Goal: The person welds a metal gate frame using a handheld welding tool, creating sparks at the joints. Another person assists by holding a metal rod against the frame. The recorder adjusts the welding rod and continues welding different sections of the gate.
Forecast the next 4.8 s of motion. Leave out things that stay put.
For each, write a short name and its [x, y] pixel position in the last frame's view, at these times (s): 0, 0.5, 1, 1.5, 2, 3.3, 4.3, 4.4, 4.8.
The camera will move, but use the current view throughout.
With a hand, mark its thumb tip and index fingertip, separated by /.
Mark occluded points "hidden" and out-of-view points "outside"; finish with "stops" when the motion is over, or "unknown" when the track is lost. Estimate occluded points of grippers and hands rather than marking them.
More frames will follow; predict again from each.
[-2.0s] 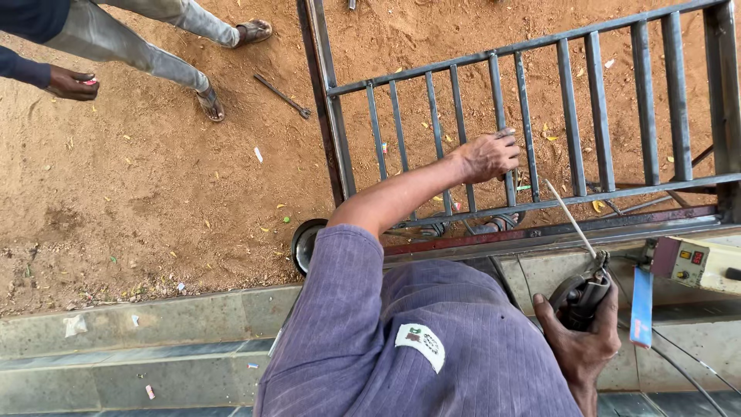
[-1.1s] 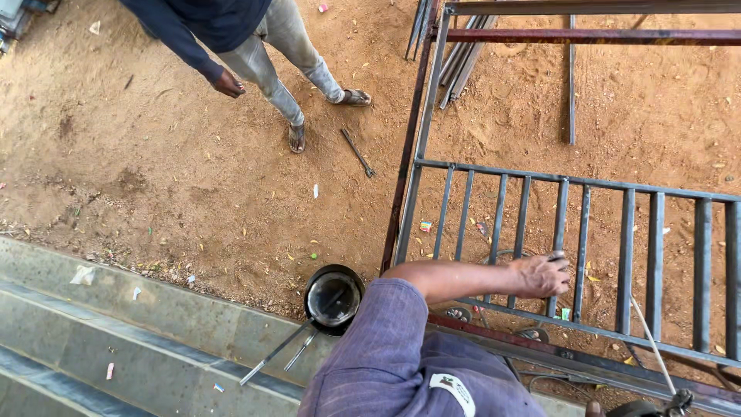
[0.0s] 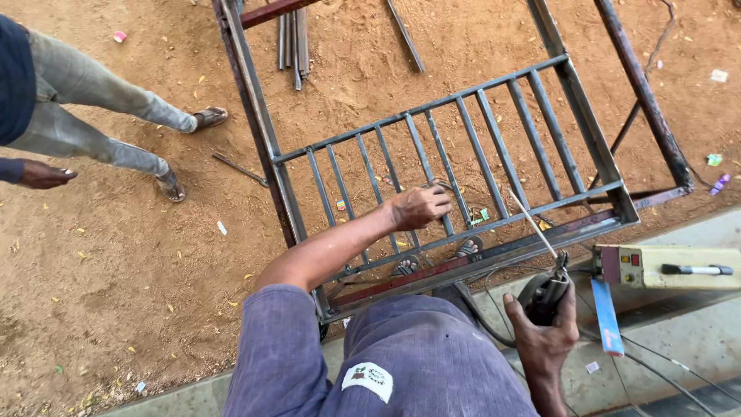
black welding electrode holder with rod: [546, 292] [545, 300] [541, 301] [535, 295] [521, 247] [448, 147] [444, 152] stops
left hand: [444, 214]/[445, 204] [440, 209]/[435, 212] [439, 211]/[435, 213] [438, 212]/[436, 212] [441, 215]/[435, 216] [443, 205]/[456, 203] [448, 200]/[458, 192] stops
right hand: [510, 296]/[547, 281] [510, 304]/[560, 288] [505, 303]/[559, 284] [499, 299]/[548, 275] [485, 262]/[536, 221] [427, 166]/[460, 120] [425, 175]/[455, 126] stops

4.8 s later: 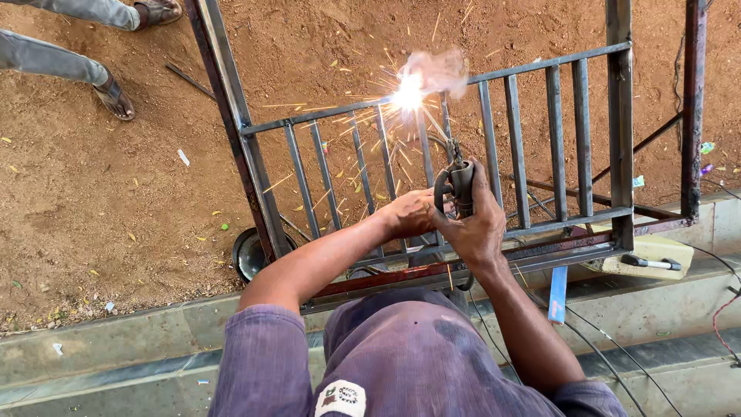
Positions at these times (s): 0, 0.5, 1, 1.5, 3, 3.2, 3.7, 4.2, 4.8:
black welding electrode holder with rod: [459, 185] [471, 196] [503, 255] [507, 327] [475, 353] [474, 353] [475, 351] [473, 349] [470, 347]
left hand: [445, 221]/[464, 205] [438, 219]/[428, 220] [440, 207]/[429, 207] [429, 208]/[434, 211] [437, 202]/[429, 204] [438, 202]/[432, 204] [438, 204]/[432, 206] [435, 203]/[430, 203] [432, 198]/[432, 197]
right hand: [433, 209]/[477, 159] [443, 211]/[494, 167] [469, 258]/[518, 230] [469, 325]/[513, 308] [441, 362]/[494, 336] [441, 362]/[492, 334] [442, 359]/[492, 333] stops

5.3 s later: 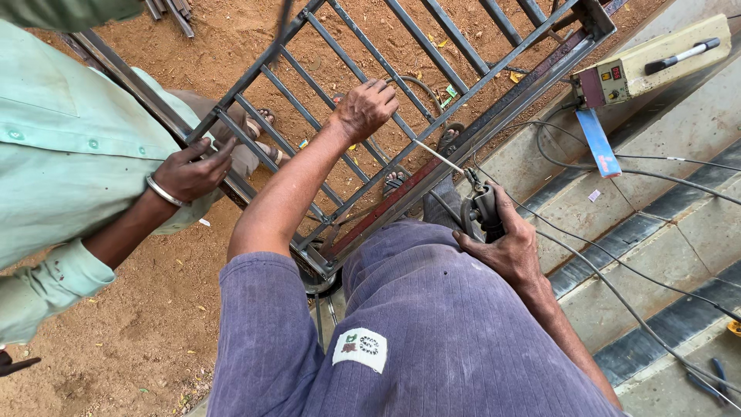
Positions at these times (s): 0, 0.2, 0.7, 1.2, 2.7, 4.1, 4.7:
black welding electrode holder with rod: [482, 207] [481, 208] [481, 207] [479, 208] [474, 215] [469, 229] [477, 217]
left hand: [387, 103]/[386, 103] [388, 101]/[386, 103] [386, 100]/[383, 105] [385, 100]/[383, 106] [381, 103]/[381, 106] [356, 116]/[357, 116] [345, 108]/[340, 112]
right hand: [458, 237]/[491, 182] [457, 237]/[489, 182] [457, 237]/[489, 181] [457, 237]/[488, 182] [453, 242]/[483, 186] [439, 240]/[483, 196] [443, 231]/[491, 196]

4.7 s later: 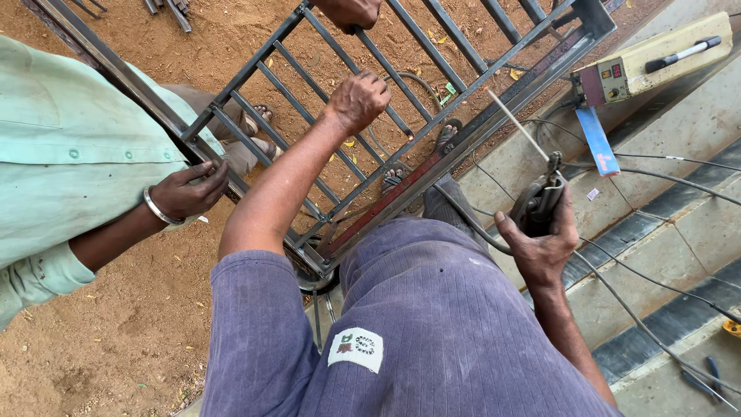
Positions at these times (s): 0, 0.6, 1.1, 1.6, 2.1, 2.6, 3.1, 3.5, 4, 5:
black welding electrode holder with rod: [540, 202] [557, 178] [542, 61] [508, 45] [508, 39] [605, 19] [678, 41] [620, 63] [594, 74] [590, 67]
left hand: [386, 88]/[379, 93] [357, 119]/[355, 128] [373, 96]/[356, 104] [377, 132]/[376, 134] [372, 134]/[377, 134] [387, 136]/[382, 143] [386, 118]/[379, 122] [390, 118]/[370, 130] [390, 115]/[377, 127] [366, 87]/[354, 93]
right hand: [501, 217]/[554, 179] [509, 203]/[567, 148] [506, 103]/[541, 27] [486, 89]/[494, 24] [482, 79]/[486, 22] [562, 59]/[597, 21] [614, 49]/[696, 16] [577, 51]/[659, 48] [561, 56]/[603, 56] [491, 104]/[495, 94]

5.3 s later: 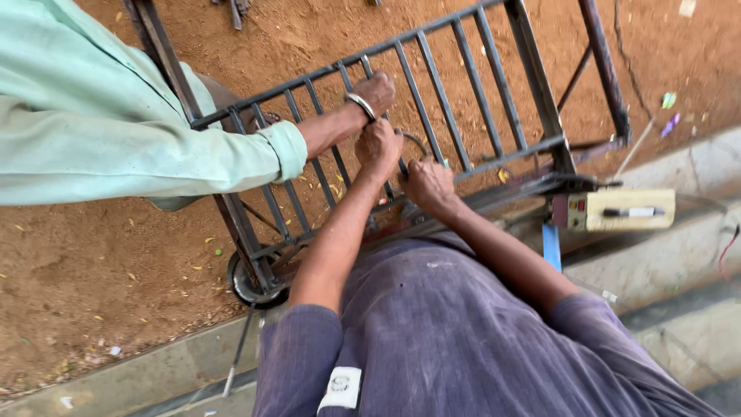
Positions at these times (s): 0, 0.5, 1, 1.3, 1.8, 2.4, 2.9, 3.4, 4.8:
left hand: [398, 134]/[387, 135] [398, 133]/[388, 136] [394, 137]/[389, 142] [385, 101]/[372, 104] [376, 78]/[365, 92] [373, 79]/[375, 102] [389, 110]/[372, 114] [397, 154]/[389, 158] [420, 159]/[406, 169]
right hand: [401, 176]/[415, 179] [397, 179]/[404, 174] [397, 178]/[400, 177] [397, 188]/[409, 180] [394, 187]/[410, 182] [392, 187]/[406, 181] [418, 126]/[436, 114] [424, 132]/[435, 133] [392, 69]/[384, 68]

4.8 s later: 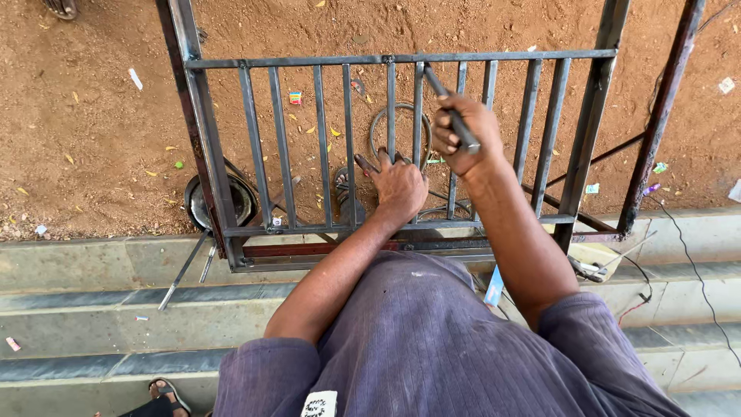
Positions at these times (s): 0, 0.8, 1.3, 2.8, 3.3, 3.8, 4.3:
flat metal file with dark handle: [450, 108] [451, 131] [447, 130] [439, 121] [456, 136] [472, 150] [469, 210]
left hand: [429, 182]/[411, 186] [424, 180]/[409, 173] [414, 112]/[407, 111] [408, 98]/[404, 98] [413, 107]/[403, 54] [399, 179]/[386, 141] [385, 167]/[404, 161]
right hand: [442, 101]/[432, 88] [450, 184]/[465, 146] [443, 187]/[457, 145] [444, 174]/[452, 138] [453, 186]/[468, 152] [465, 203]/[480, 172] [468, 258]/[480, 225]

